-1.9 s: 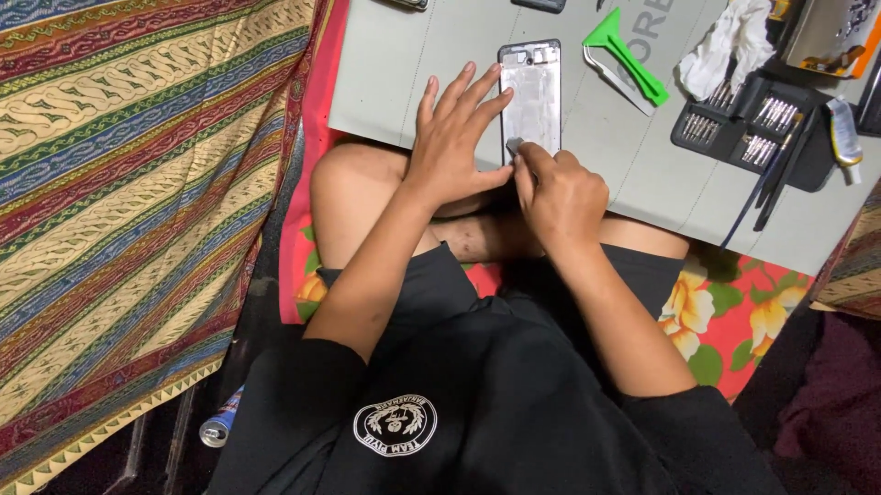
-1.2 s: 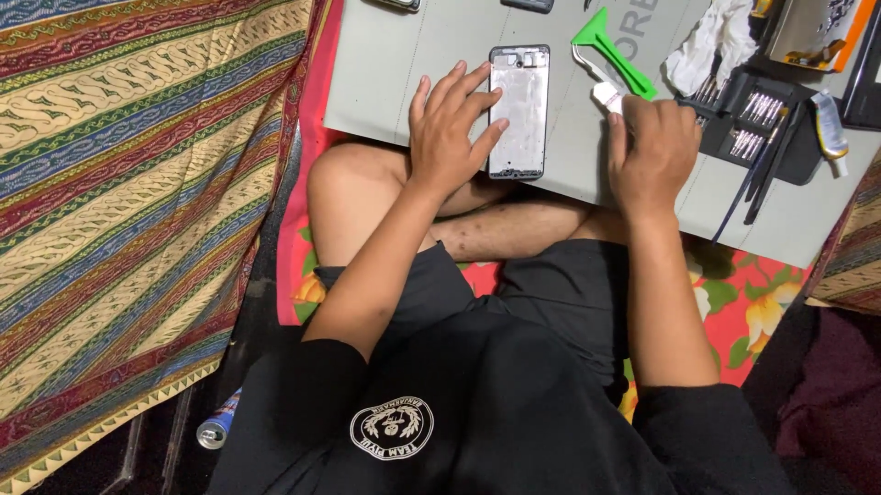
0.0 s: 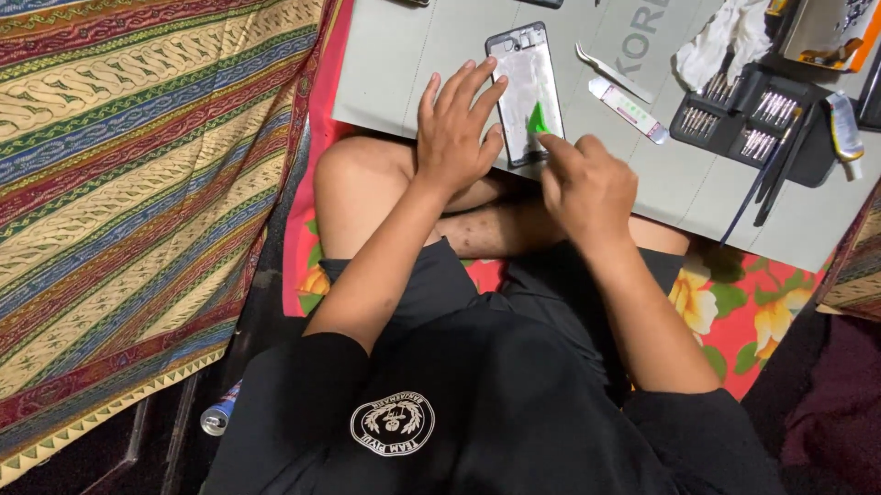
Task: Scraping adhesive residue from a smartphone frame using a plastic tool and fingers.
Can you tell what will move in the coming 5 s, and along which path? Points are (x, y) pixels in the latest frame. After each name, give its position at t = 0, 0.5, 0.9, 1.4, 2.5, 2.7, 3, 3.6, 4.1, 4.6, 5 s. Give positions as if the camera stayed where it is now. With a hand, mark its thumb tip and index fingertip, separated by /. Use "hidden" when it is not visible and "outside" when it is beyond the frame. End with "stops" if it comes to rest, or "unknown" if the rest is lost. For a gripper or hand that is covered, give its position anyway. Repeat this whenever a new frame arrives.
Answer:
green plastic scraper: (545, 140) (536, 139) (534, 135) (537, 152) (532, 138) (533, 137) (532, 138) (532, 134) (531, 138) (561, 137) (596, 141)
right hand: (553, 160)/(548, 134) (542, 153)/(541, 133) (542, 147)/(548, 128) (545, 176)/(543, 149) (527, 155)/(526, 128) (526, 153)/(525, 124) (524, 152)/(524, 125) (523, 153)/(523, 131) (522, 153)/(523, 124) (559, 152)/(570, 108) (588, 155)/(586, 133)

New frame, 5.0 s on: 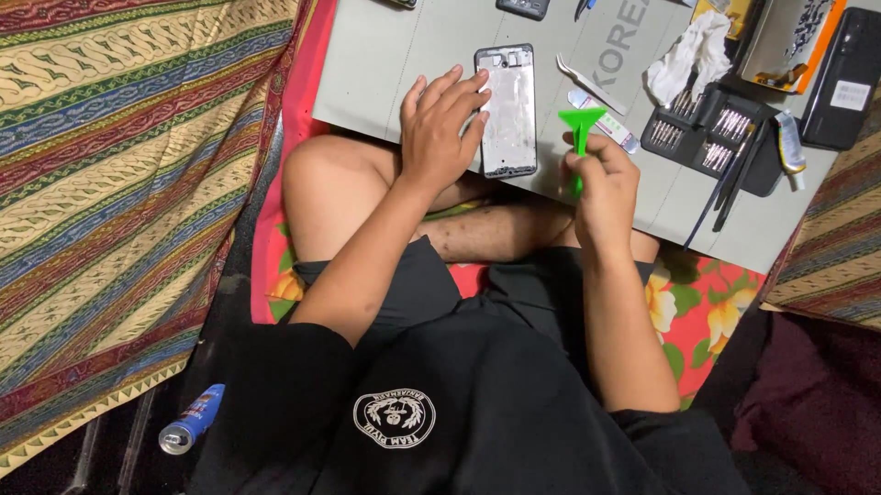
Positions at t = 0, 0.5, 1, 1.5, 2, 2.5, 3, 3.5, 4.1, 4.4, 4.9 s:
green plastic scraper: (580, 148) (547, 97) (540, 89) (536, 87) (611, 72) (656, 47) (651, 77) stops
black plastic spudger: (580, 8) (580, 8) (580, 8) (580, 8) (580, 8) (580, 8) outside (630, 0) (573, 124) (553, 99) (559, 85)
left hand: (484, 114)/(488, 97) (502, 167)/(492, 91) (503, 166)/(490, 89) (503, 165)/(493, 87) (507, 153)/(492, 93) (503, 154)/(491, 92) (488, 129)/(486, 92) (491, 129)/(489, 90) (516, 168)/(499, 89) stops
right hand: (574, 161)/(572, 140) (526, 104)/(546, 93) (528, 101)/(530, 102) (525, 102)/(529, 102) (589, 85)/(601, 75) (637, 34)/(656, 19) outside (636, 49)/(629, 12) (593, 119)/(579, 116) (546, 93)/(554, 91) (531, 97)/(537, 91)

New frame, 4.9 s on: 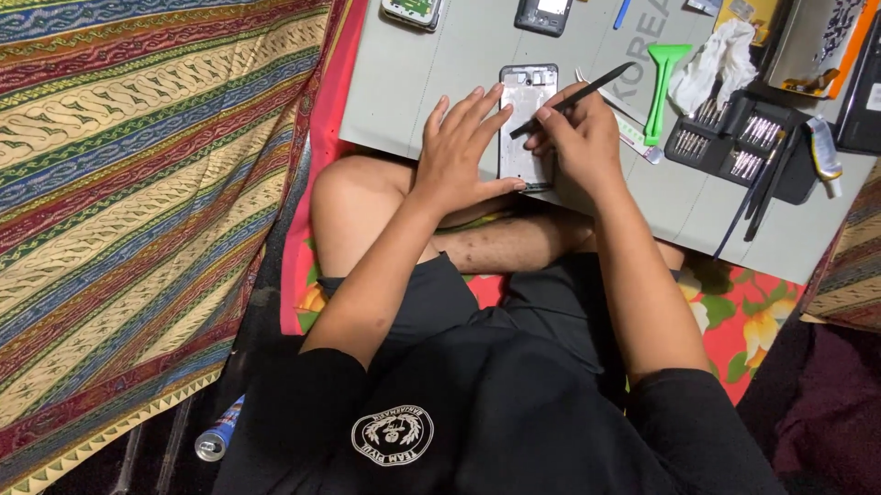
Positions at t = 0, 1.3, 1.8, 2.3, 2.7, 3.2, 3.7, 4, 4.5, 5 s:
smartphone frame: (527, 128) (526, 129) (515, 126) (494, 122) (486, 123) stops
black plastic spudger: (573, 100) (569, 100) (599, 90) (642, 93) (576, 116) (516, 127) (514, 123) (514, 124) (508, 109) (509, 118)
left hand: (525, 181)/(510, 105) (525, 184)/(509, 106) (467, 150)/(490, 102) (465, 137)/(491, 91) (489, 127)/(488, 77) stops
right hand: (545, 112)/(551, 106) (547, 110)/(552, 105) (595, 105)/(596, 88) (533, 130)/(654, 79) (563, 127)/(581, 91) (532, 152)/(524, 128) (535, 150)/(523, 126) (536, 155)/(524, 125) (530, 142)/(519, 116) (532, 148)/(521, 122)

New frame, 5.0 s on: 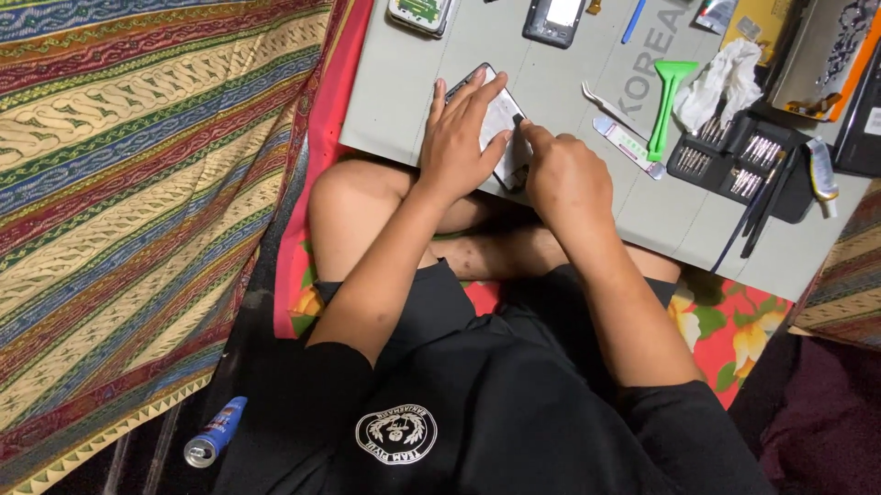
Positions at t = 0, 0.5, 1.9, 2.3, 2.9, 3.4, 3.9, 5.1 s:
smartphone frame: (493, 128) (492, 127) (501, 132) (503, 131) (503, 132) (510, 134) (503, 130) (498, 126)
black plastic spudger: (519, 125) (518, 125) (578, 141) (570, 148) (565, 149) (559, 161) (558, 163) (534, 144)
left hand: (502, 133)/(500, 78) (501, 134)/(502, 78) (507, 134)/(492, 69) (508, 135)/(499, 90) (513, 135)/(516, 95) (511, 114)/(506, 93) (502, 95)/(496, 90) (465, 123)/(493, 105)
right hand: (540, 156)/(530, 129) (537, 160)/(528, 127) (588, 163)/(569, 137) (556, 150)/(574, 134) (540, 150)/(549, 147) (545, 162)/(548, 153) (543, 163)/(546, 153) (500, 183)/(519, 132)

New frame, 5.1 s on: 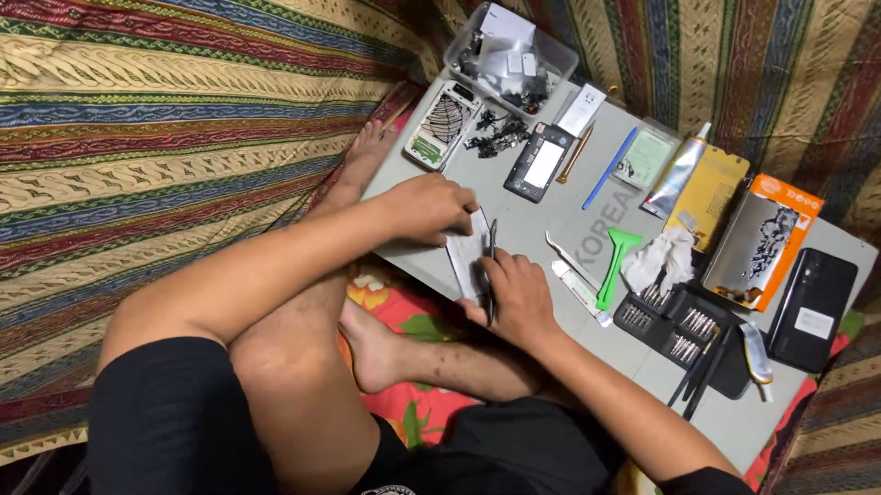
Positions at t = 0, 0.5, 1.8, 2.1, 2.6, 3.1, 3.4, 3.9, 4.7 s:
black plastic spudger: (491, 269) (519, 270) (526, 267) (525, 276) (514, 275) (506, 275) (507, 267) (505, 273) (502, 273)
left hand: (440, 241)/(465, 231) (435, 248)/(475, 215) (430, 238)/(473, 210) (432, 238)/(475, 210) (432, 235)/(471, 202) (432, 233)/(469, 205) stops
right hand: (458, 297)/(480, 257) (501, 268)/(502, 253) (511, 261)/(511, 232) (507, 256)/(505, 246) (496, 254)/(500, 258) (489, 251)/(493, 262) (490, 246)/(494, 255) (489, 246)/(491, 259) (485, 257)/(491, 258)

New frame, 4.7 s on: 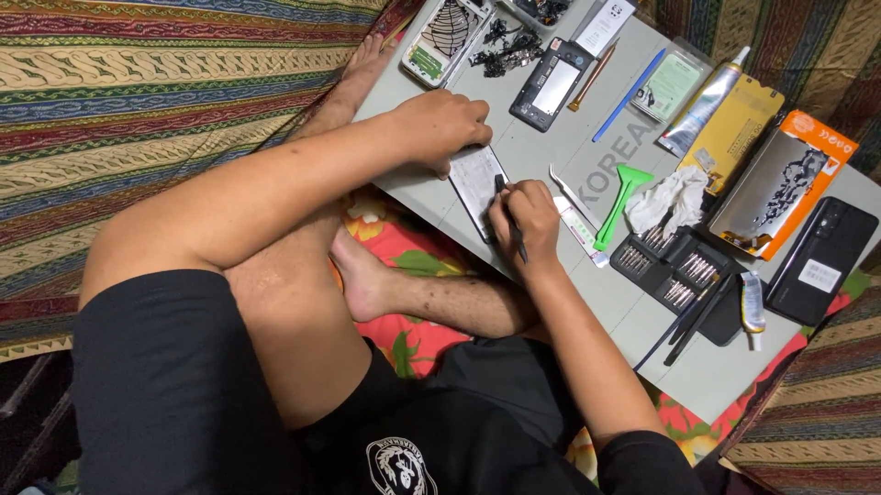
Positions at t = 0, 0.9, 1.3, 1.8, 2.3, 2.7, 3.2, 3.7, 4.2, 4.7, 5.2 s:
smartphone frame: (478, 186) (488, 193) stops
left hand: (439, 167)/(477, 140) (456, 200)/(484, 151) (461, 207)/(481, 151) (462, 207)/(482, 152) (462, 208)/(480, 154) (463, 208)/(477, 155) (464, 208)/(475, 154) (466, 208)/(477, 155) (468, 208)/(477, 155) (467, 211)/(477, 157) (459, 216)/(479, 160)

